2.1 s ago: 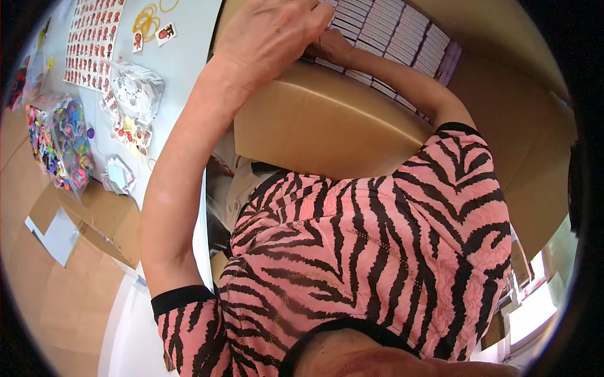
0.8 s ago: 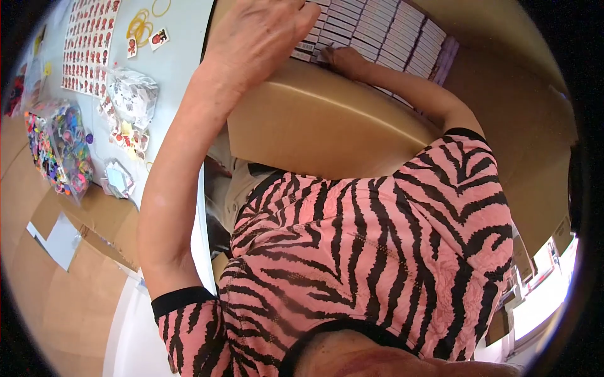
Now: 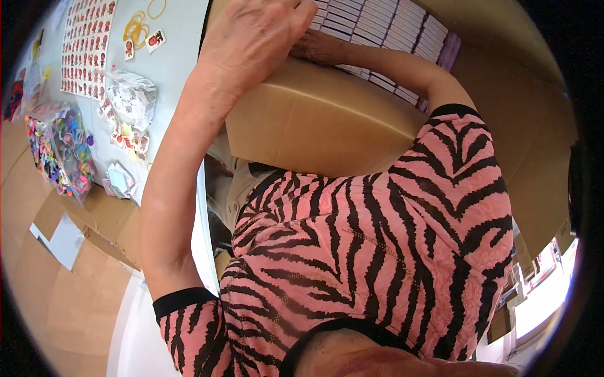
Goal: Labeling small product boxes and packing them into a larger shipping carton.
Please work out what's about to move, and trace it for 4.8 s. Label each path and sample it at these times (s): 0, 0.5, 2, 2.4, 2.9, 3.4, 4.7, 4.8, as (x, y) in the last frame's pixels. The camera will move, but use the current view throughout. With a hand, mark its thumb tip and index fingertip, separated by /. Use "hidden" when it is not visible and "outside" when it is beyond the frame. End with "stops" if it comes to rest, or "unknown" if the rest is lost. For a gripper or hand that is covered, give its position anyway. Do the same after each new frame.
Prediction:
right hand: (298, 55)/(285, 52) (303, 48)/(290, 39) (299, 49)/(292, 42) (312, 50)/(302, 45) (329, 67)/(304, 50) (316, 61)/(308, 56) (295, 57)/(282, 52) (291, 57)/(281, 51)

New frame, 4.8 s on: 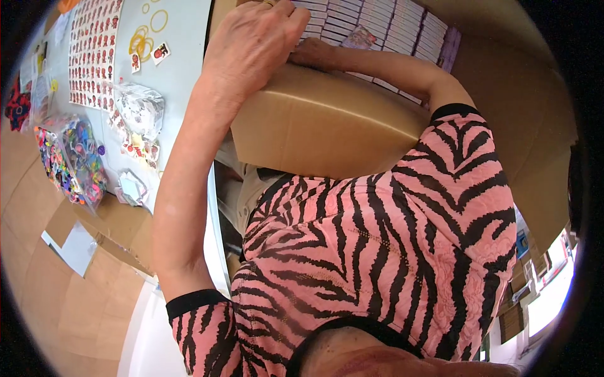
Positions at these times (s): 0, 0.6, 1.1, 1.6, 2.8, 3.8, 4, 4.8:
sealed small purple product box: (360, 39) (360, 39) (360, 39) (360, 39) (358, 21) outside outside outside
left hand: (278, 27)/(276, 25) (277, 29)/(278, 25) (282, 29)/(283, 24) (272, 33)/(275, 30) (271, 35)/(274, 33) (275, 39)/(281, 35) (273, 42)/(279, 36) (317, 25)/(319, 19)
right hand: (291, 63)/(281, 58) (280, 58)/(276, 50) (306, 60)/(306, 59) (290, 34)/(304, 23) (345, 33)/(346, 29) outside outside outside

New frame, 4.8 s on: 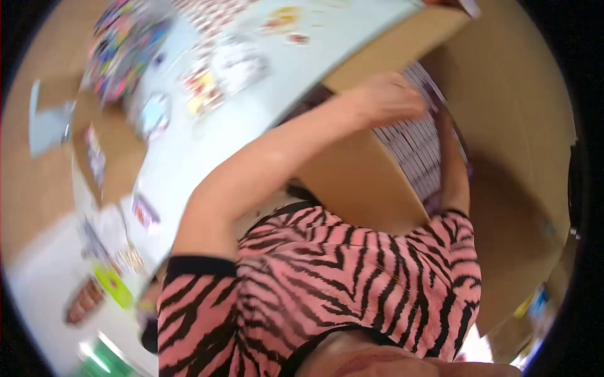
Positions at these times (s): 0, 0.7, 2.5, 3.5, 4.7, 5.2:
open purple product box: hidden (117, 213) (147, 212) (161, 207) (202, 228) (202, 226)
left hand: (404, 113)/(408, 110) (151, 185)/(130, 187) (144, 212)/(141, 184) (183, 195)/(145, 187) (233, 217)/(227, 198) (235, 216)/(230, 196)
right hand: (431, 93)/(428, 89) (416, 30)/(412, 17) (149, 200)/(132, 182) (166, 187)/(152, 178) (219, 214)/(193, 209) (198, 206)/(193, 203)

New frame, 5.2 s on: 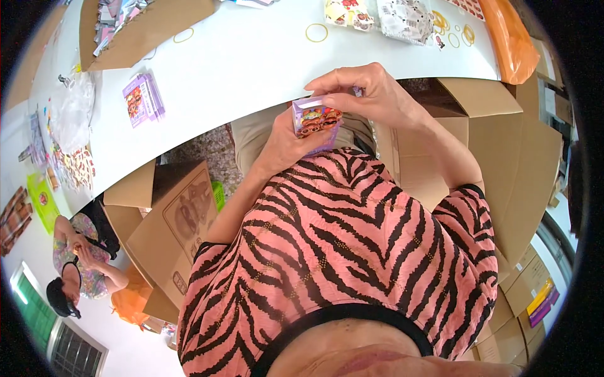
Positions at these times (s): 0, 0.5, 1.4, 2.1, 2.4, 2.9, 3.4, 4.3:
open purple product box: (316, 123) (314, 126) (304, 95) (253, 37) (258, 39) stops
light blue card: outside outside outside outside outside outside (235, 26) hidden
left hand: (329, 133)/(326, 110) (326, 132)/(327, 115) (280, 97)/(294, 77) (260, 51)/(250, 44) stops
right hand: (324, 99)/(309, 92) (324, 106)/(317, 105) (314, 60)/(307, 62) outside outside outside (262, 13)/(255, 8) outside

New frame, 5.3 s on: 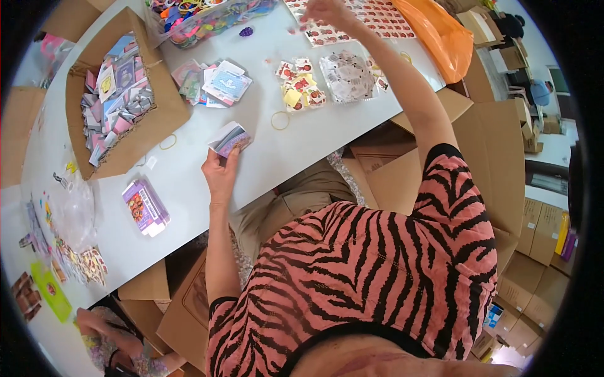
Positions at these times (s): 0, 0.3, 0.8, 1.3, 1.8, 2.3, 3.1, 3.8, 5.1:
open purple product box: (230, 140) (227, 144) (225, 143) (219, 142) (211, 141) (211, 141) (211, 141) (214, 135) (235, 160)
strip of red cartoon stickers: (310, 27) (330, 44) (277, 81) (255, 89) (267, 90) (291, 96) (268, 100) hidden hidden
left hand: (233, 151)/(224, 144) (230, 153)/(221, 143) (224, 150)/(198, 131) (244, 109)/(239, 104) (267, 107)/(263, 92) (299, 101)/(300, 102) (259, 93)/(256, 90) (216, 138)/(194, 134) (252, 155)/(244, 150)
right hand: (305, 17)/(301, 12) (333, 32)/(324, 29) (274, 71)/(262, 69) (255, 63)/(242, 60) (269, 59)/(259, 55) (298, 44)/(294, 39) (280, 103)/(272, 94) (224, 115)/(209, 103) (252, 147)/(240, 148)

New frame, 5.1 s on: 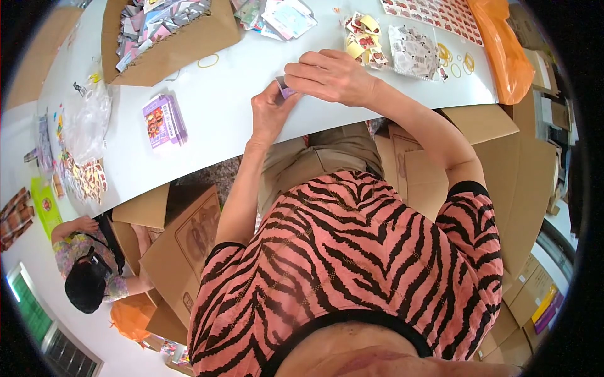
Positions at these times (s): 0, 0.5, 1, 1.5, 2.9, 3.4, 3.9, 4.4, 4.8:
tiny clear trinket packet: hidden hidden hidden hidden hidden (400, 49) (390, 35) (299, 77) (296, 70)
right hand: (305, 84)/(293, 79) (395, 41)/(389, 30) (392, 57)/(396, 47) (404, 51)/(408, 49) (398, 54)/(396, 46) (398, 51)/(398, 46) (388, 33)/(388, 30) (309, 72)/(299, 69) (312, 72)/(302, 65)

